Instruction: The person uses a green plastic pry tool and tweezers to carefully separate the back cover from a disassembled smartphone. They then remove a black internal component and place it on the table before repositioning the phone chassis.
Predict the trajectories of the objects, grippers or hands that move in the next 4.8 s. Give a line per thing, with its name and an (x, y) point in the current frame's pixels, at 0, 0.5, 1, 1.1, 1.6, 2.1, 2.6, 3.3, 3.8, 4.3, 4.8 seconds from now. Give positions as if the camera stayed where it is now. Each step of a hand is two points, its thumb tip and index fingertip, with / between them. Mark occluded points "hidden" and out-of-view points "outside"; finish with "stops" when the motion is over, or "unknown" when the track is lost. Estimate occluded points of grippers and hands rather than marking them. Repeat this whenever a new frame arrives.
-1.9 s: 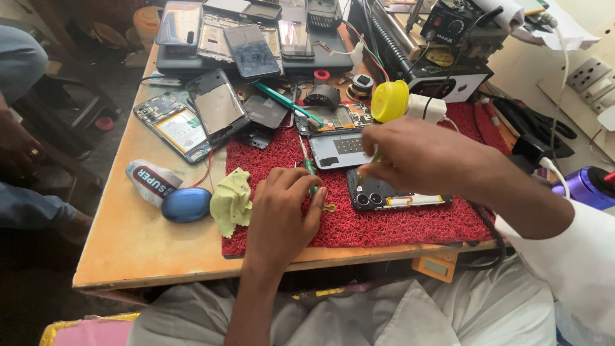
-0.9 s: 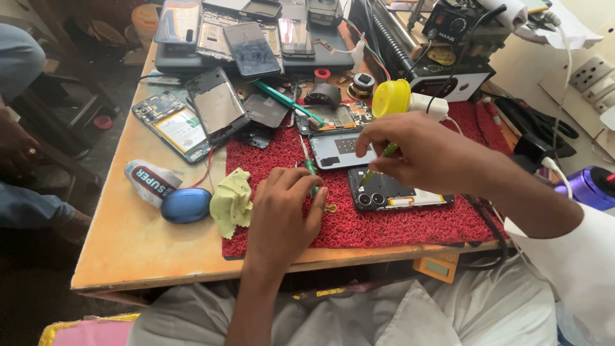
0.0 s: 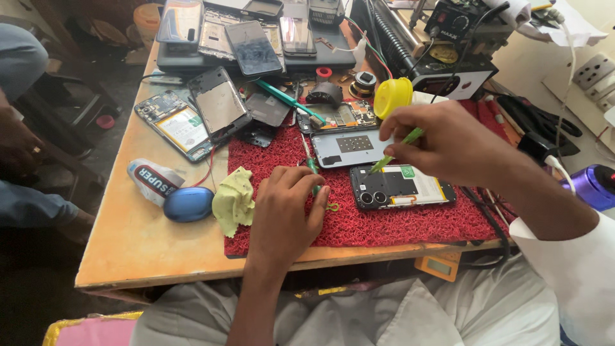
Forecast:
lime green screwdriver: (396, 150) (471, 156) stops
left hand: (326, 190)/(320, 183) (320, 184)/(314, 175) (321, 184)/(315, 177) (321, 184)/(315, 176) (318, 184)/(312, 175) (318, 186)/(312, 177) (317, 185)/(311, 177) (318, 182)/(312, 175) (307, 173)/(304, 164) (313, 178)/(310, 169) (322, 177)/(312, 156)
right hand: (390, 152)/(388, 139) (478, 159)/(485, 153) (373, 193)/(374, 187) (362, 194)/(364, 192) (357, 198)/(372, 195) (358, 196)/(371, 195) (364, 141)/(364, 143) (503, 157)/(480, 135) (366, 197)/(368, 184) (414, 160)/(419, 154) (414, 152)/(422, 149)

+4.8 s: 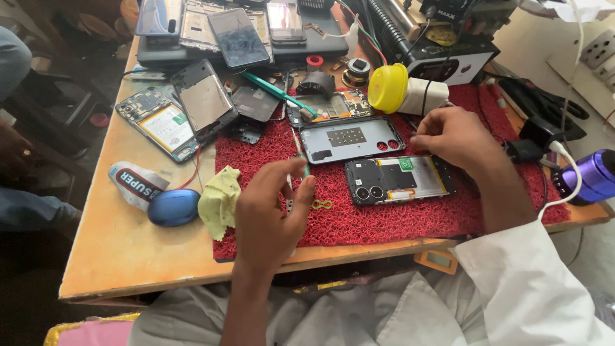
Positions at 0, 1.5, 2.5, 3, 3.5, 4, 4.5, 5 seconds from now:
opened phone chassis with white battery: (400, 180) (424, 177) (419, 175) (424, 175) (428, 174) (430, 171) (439, 168) (425, 174)
black motherboard cover plate: (372, 182) (372, 182) (372, 182) (372, 182) (372, 182) (372, 182) (401, 191) (396, 193)
small flat metal pry blade: (415, 137) (418, 199) (420, 200) (422, 200) (424, 199) (424, 197) (428, 153) (429, 154)
left hand: (311, 176)/(300, 153) (395, 215)/(386, 161) (399, 224)/(392, 168) (402, 223)/(390, 164) (405, 224)/(391, 163) (415, 214)/(382, 152) (421, 214)/(380, 151) (415, 215)/(384, 183)
right hand: (414, 141)/(423, 137) (420, 205)/(417, 193) (424, 203)/(421, 196) (430, 201)/(427, 196) (431, 200)/(427, 194) (434, 201)/(432, 194) (433, 156)/(432, 151) (435, 158)/(433, 154)

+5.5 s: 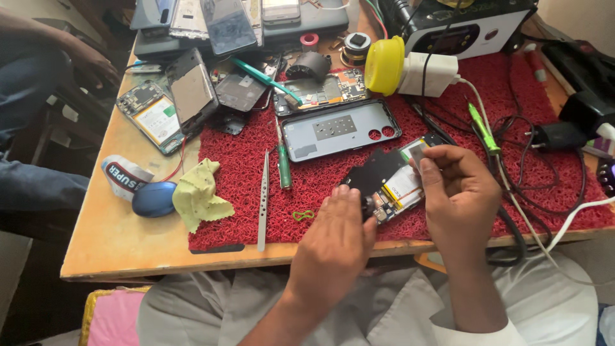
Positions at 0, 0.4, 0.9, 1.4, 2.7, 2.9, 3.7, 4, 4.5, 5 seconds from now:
opened phone chassis with white battery: (396, 183) (396, 183) (396, 183) (396, 183) (396, 183) (396, 183) (396, 183) (396, 183) (408, 176) (408, 171)
black motherboard cover plate: (371, 179) (330, 194) (320, 188) (316, 195) (358, 187) (365, 185) (310, 207) (318, 200) (335, 194) (334, 189)
small flat metal pry blade: (418, 154) (417, 155) (418, 155) (421, 154) hidden hidden hidden (465, 150) stops
left hand: (376, 220)/(350, 192) (353, 217)/(309, 176) (330, 207)/(294, 160) (320, 209)/(285, 165) (373, 224)/(320, 169) (369, 232)/(316, 170) (312, 242)/(270, 175) (339, 214)/(280, 155) (346, 209)/(301, 147) (346, 203)/(321, 157)
right hand: (425, 159)/(427, 152) (424, 163)/(425, 154) (424, 161)/(426, 154) (427, 160)/(429, 153) (453, 163)/(468, 143) (374, 221)/(385, 208) (327, 243)/(328, 210) (371, 204)/(370, 187) (374, 207)/(371, 194) (374, 205)/(373, 192)

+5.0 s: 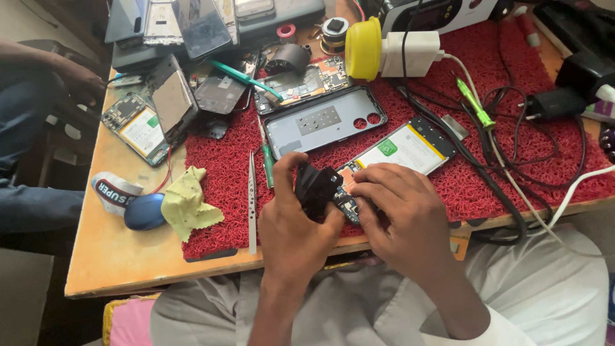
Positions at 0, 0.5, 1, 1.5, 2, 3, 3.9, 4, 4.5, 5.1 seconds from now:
opened phone chassis with white battery: (393, 161) (393, 163) (391, 171) (392, 175) (392, 174) (390, 172) (385, 172) (383, 172) (376, 171) (378, 166)
black motherboard cover plate: (317, 188) (316, 189) (276, 192) (240, 196) (175, 168) (207, 151) stops
left hand: (332, 201)/(300, 157) (330, 200)/(297, 160) (302, 209)/(280, 169) (258, 203)/(238, 169) (176, 165)/(177, 145) (322, 213)/(290, 166) (356, 219)/(325, 145) (353, 219)/(323, 142) (346, 210)/(321, 139) (340, 212)/(304, 139)
right hand: (360, 200)/(357, 188) (361, 201)/(357, 188) (359, 206)/(354, 192) (358, 209)/(354, 197) (358, 207)/(353, 194) (361, 201)/(353, 193) (401, 186)/(390, 180) (402, 186)/(390, 179) (401, 183)/(393, 179) (405, 187)/(399, 172)

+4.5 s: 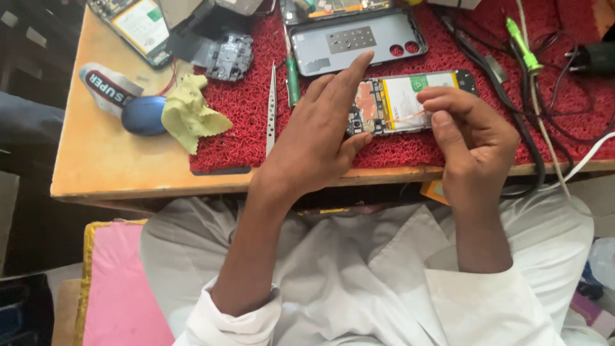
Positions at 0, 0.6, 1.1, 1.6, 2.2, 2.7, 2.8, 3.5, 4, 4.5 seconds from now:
opened phone chassis with white battery: (405, 102) (408, 96) (403, 105) (405, 101) (404, 96) (407, 98) (407, 98) (401, 98) (400, 97) (386, 97)
left hand: (368, 141)/(363, 48) (364, 140)/(344, 43) (334, 129)/(346, 65) (343, 138)/(351, 74) (350, 136)/(357, 89) (351, 136)/(357, 94) (351, 136)/(356, 95) (351, 135)/(354, 97) (351, 135)/(355, 96) (349, 135)/(351, 90)
right hand: (437, 113)/(430, 108) (440, 119)/(440, 100) (443, 136)/(441, 101) (422, 138)/(427, 125) (429, 124)/(435, 113) (421, 128)/(421, 109) (420, 128)/(423, 113) (415, 137)/(412, 118) (411, 131)/(410, 111) (380, 130)/(380, 116)

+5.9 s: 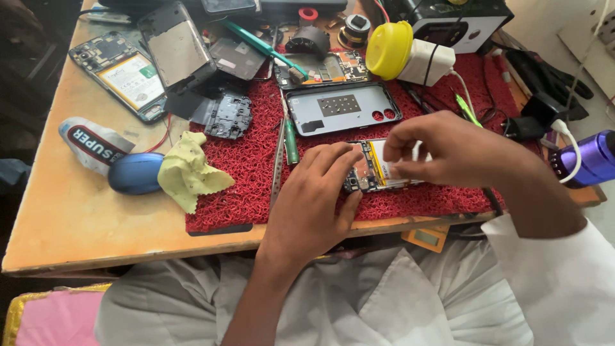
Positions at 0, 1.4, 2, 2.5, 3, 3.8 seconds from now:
thin orange flex cable: (393, 165) (360, 86) (353, 103) (353, 103) (356, 103) (358, 102)
right hand: (387, 176)/(389, 162) (370, 92)/(370, 89) (373, 96)/(373, 90) (425, 149)/(433, 142) (393, 116)/(374, 110) (405, 128)/(395, 117)

